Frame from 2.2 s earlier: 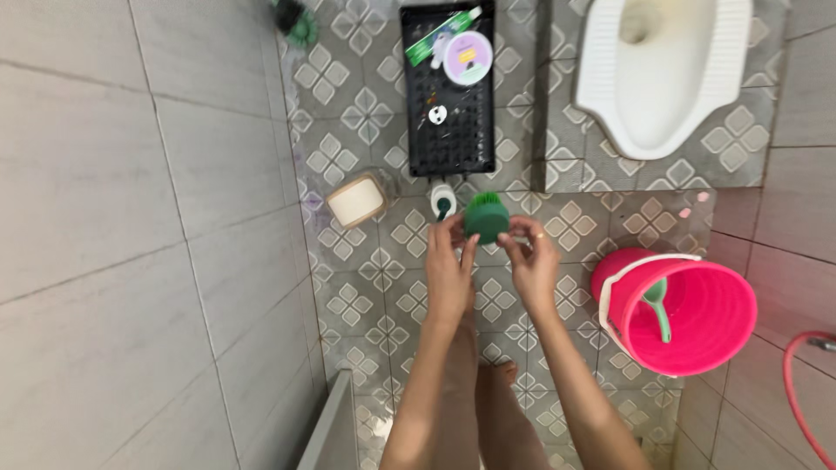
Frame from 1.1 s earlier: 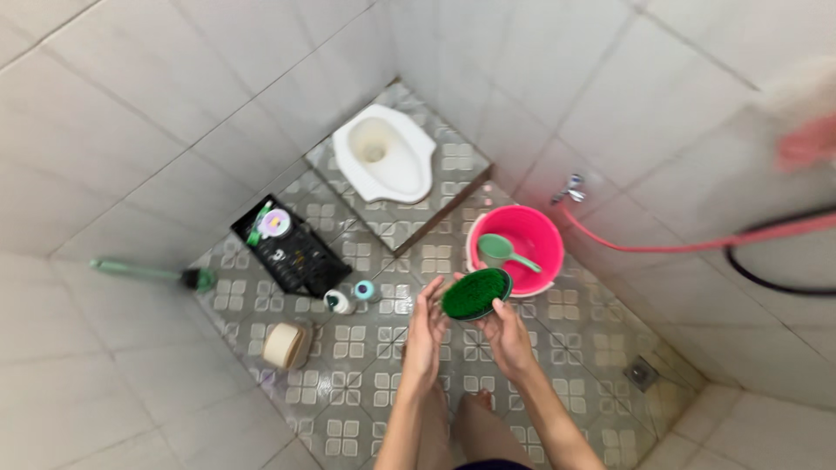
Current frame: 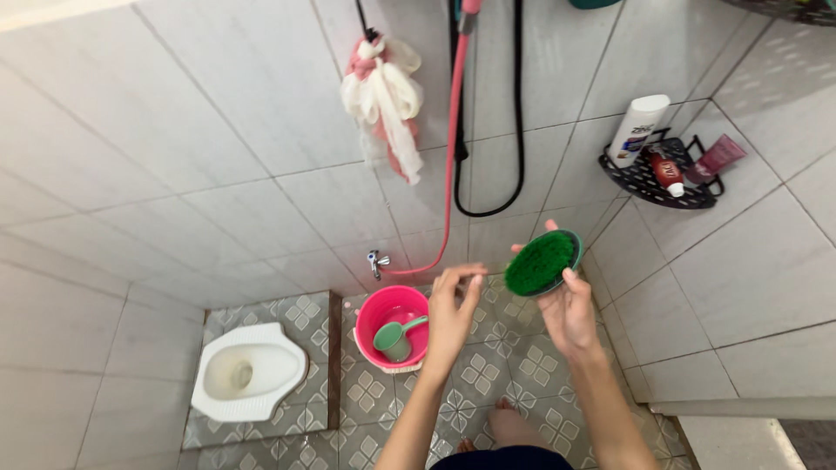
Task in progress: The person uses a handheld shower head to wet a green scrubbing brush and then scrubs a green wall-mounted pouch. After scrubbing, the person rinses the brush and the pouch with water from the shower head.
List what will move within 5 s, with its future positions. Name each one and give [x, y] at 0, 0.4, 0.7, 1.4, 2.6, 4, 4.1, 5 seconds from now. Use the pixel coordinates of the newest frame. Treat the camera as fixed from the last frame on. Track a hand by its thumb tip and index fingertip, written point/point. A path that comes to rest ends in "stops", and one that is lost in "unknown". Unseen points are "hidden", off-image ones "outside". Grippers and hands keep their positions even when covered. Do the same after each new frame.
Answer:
green scrubbing brush: [543, 262] [589, 180] [595, 142] [594, 131] [632, 110] [627, 11] [626, 7] outside
pink handheld shower head: [470, 5] [470, 5] [470, 5] outside [523, 64] [572, 81] [574, 83] [564, 85]
left hand: [478, 282]/[480, 273] [509, 141]/[495, 107] [489, 28]/[454, 0] outside [510, 44]/[560, 66] [597, 77]/[579, 76] [598, 79]/[581, 75] [585, 78]/[566, 79]
right hand: [566, 267]/[552, 225] [605, 183]/[594, 152] [610, 142]/[596, 113] [610, 128]/[586, 107] [641, 104]/[644, 84] [593, 24]/outside [592, 17]/outside [585, 11]/outside

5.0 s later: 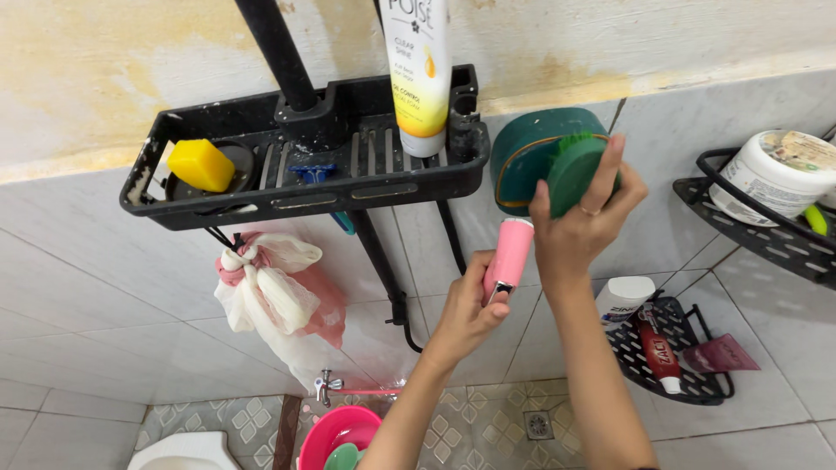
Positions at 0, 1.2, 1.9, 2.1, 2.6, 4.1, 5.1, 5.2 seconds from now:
green scrubbing brush: [576, 174] [514, 197] [507, 198] [519, 180] [516, 182] [517, 176] [586, 161] [561, 163]
pink handheld shower head: [509, 255] [502, 257] [503, 249] [505, 247] [506, 247] [507, 248] [522, 244] [525, 243]
left hand: [509, 305]/[504, 262] [504, 314]/[498, 260] [503, 307]/[498, 254] [508, 302]/[500, 251] [505, 307]/[501, 256] [509, 302]/[505, 262] [526, 299]/[515, 252] [527, 297]/[516, 250]
right hand: [528, 184]/[600, 151] [488, 209]/[505, 174] [486, 207]/[489, 174] [496, 189]/[515, 154] [492, 191]/[508, 154] [493, 190]/[506, 149] [540, 169]/[613, 129] [514, 179]/[574, 131]

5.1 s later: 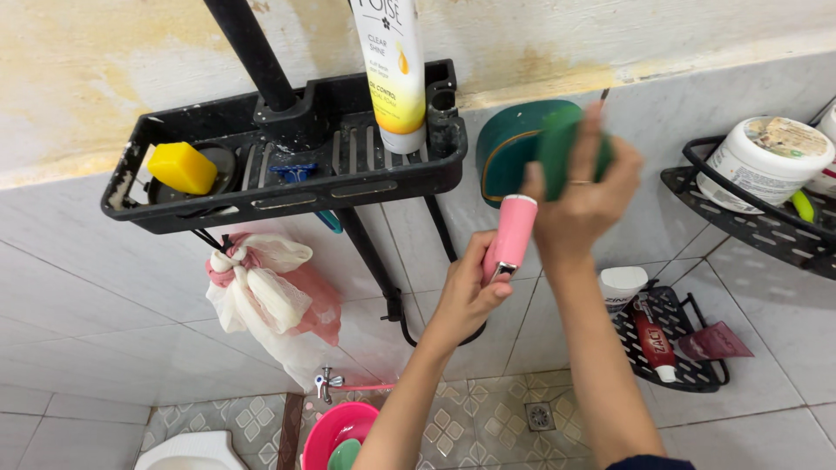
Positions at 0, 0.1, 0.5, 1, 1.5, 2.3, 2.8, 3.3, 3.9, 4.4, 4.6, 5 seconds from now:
green scrubbing brush: [572, 148] [547, 151] [570, 148] [547, 184] [522, 188] [547, 184] [488, 194] [584, 162] [564, 152] [605, 140] [566, 156] [545, 176]
pink handheld shower head: [512, 234] [515, 232] [510, 236] [505, 245] [503, 244] [518, 251] [508, 252] [535, 245] [547, 236] [541, 228] [542, 228] [554, 229]
left hand: [516, 287]/[506, 242] [517, 285]/[507, 240] [512, 292]/[505, 245] [501, 301]/[501, 253] [503, 295]/[500, 253] [524, 298]/[511, 257] [514, 302]/[501, 258] [539, 299]/[525, 244] [550, 288]/[537, 236] [542, 279]/[532, 229] [543, 276]/[534, 227] [556, 279]/[541, 225]
right hand: [527, 158]/[597, 114] [502, 168]/[558, 118] [528, 166]/[590, 116] [511, 187]/[567, 158] [497, 198]/[527, 171] [524, 186]/[577, 163] [468, 203]/[502, 166] [547, 165]/[622, 144] [528, 163]/[601, 119] [558, 155]/[635, 117] [535, 165]/[611, 128] [515, 183]/[575, 149]

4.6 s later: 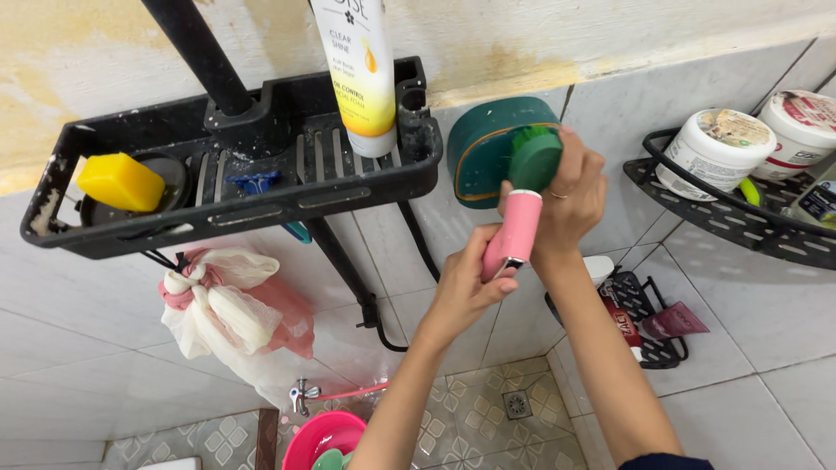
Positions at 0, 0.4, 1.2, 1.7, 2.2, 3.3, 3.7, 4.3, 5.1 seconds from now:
green scrubbing brush: [534, 158] [515, 179] [565, 150] [560, 163] [567, 157] [513, 188] [490, 205] [491, 201] [496, 164]
pink handheld shower head: [516, 231] [527, 231] [514, 246] [512, 245] [510, 249] [477, 251] [446, 257] [473, 260] [467, 258]
left hand: [521, 281]/[507, 231] [533, 282]/[513, 228] [520, 297]/[504, 249] [514, 296]/[503, 244] [512, 300]/[502, 250] [476, 302]/[471, 252] [447, 306]/[449, 264] [476, 309]/[468, 260] [465, 309]/[462, 261]
right hand: [505, 168]/[576, 129] [485, 188]/[543, 151] [535, 158]/[606, 132] [524, 165]/[598, 140] [535, 164]/[603, 126] [488, 197]/[545, 164] [460, 219]/[516, 180] [474, 198]/[521, 176] [471, 182]/[529, 133]

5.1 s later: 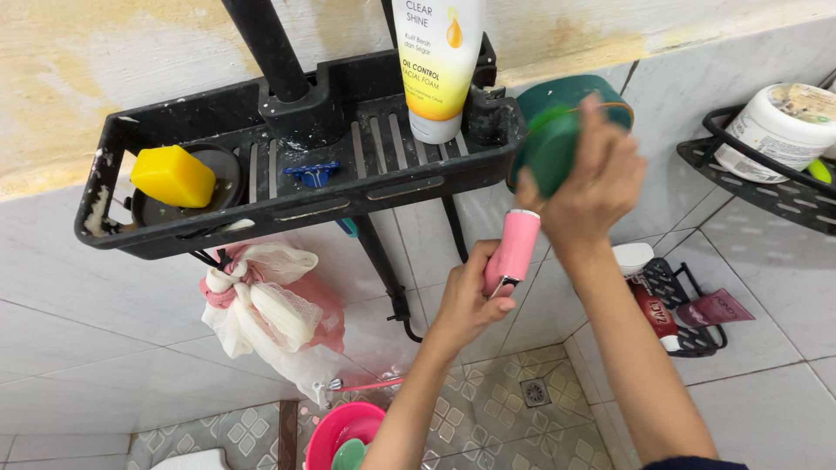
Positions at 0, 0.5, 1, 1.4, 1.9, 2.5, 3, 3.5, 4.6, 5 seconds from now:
green scrubbing brush: [553, 148] [513, 187] [614, 130] [663, 94] [627, 74] [561, 84] [593, 69] [633, 71] [615, 65] [599, 64]
pink handheld shower head: [515, 248] [527, 244] [543, 220] [576, 189] [580, 187] [580, 187] [581, 184] [587, 185] [602, 147] [580, 164]
left hand: [518, 301]/[505, 251] [525, 296]/[515, 247] [561, 279]/[533, 222] [593, 247]/[561, 182] [593, 241]/[564, 176] [597, 237]/[567, 172] [596, 239]/[566, 175] [601, 241]/[573, 178] [631, 193]/[580, 155] [611, 209]/[567, 166]
right hand: [522, 167]/[594, 113] [501, 190]/[517, 147] [564, 147]/[659, 92] [646, 111]/[686, 60] [609, 89]/[615, 50] [552, 117]/[543, 69] [588, 100]/[579, 51] [619, 91]/[613, 48] [616, 82]/[608, 41] [594, 89]/[586, 40]

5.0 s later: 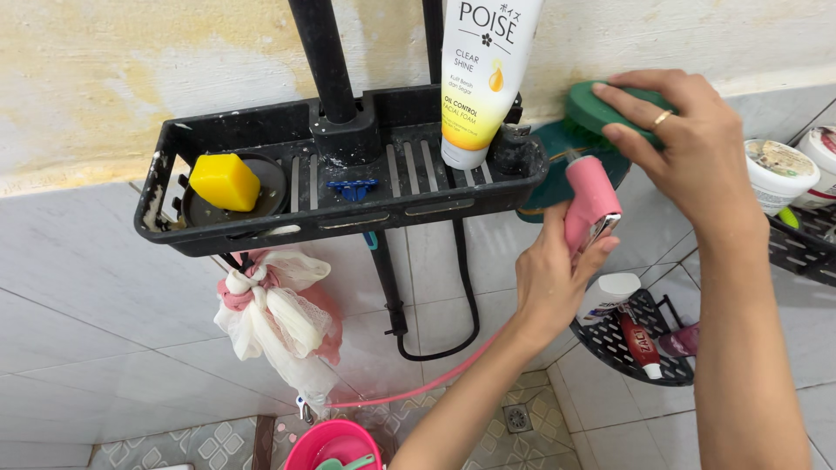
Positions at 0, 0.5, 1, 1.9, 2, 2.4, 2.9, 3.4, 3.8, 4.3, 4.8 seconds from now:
green scrubbing brush: [614, 112] [567, 118] [554, 122] [650, 124] [637, 119] [705, 144] [698, 156] [696, 118] [651, 118] [670, 123] [701, 132]
pink handheld shower head: [590, 198] [564, 201] [566, 208] [579, 214] [581, 212] [580, 212] [601, 199] [596, 183] [601, 181] [603, 182] [608, 185]
left hand: [619, 242]/[577, 200] [591, 240]/[552, 199] [595, 249]/[559, 204] [607, 252]/[568, 204] [609, 251]/[570, 205] [605, 251]/[572, 207] [624, 235]/[588, 188] [607, 219]/[588, 197] [610, 221]/[587, 199] [611, 219]/[584, 188] [616, 224]/[591, 195]
right hand: [608, 133]/[603, 91] [562, 145]/[542, 103] [549, 166]/[532, 128] [634, 150]/[645, 105] [626, 154]/[629, 101] [695, 159]/[721, 122] [716, 172]/[720, 126] [684, 134]/[687, 87] [638, 144]/[633, 103] [659, 145]/[653, 102] [692, 134]/[690, 98]

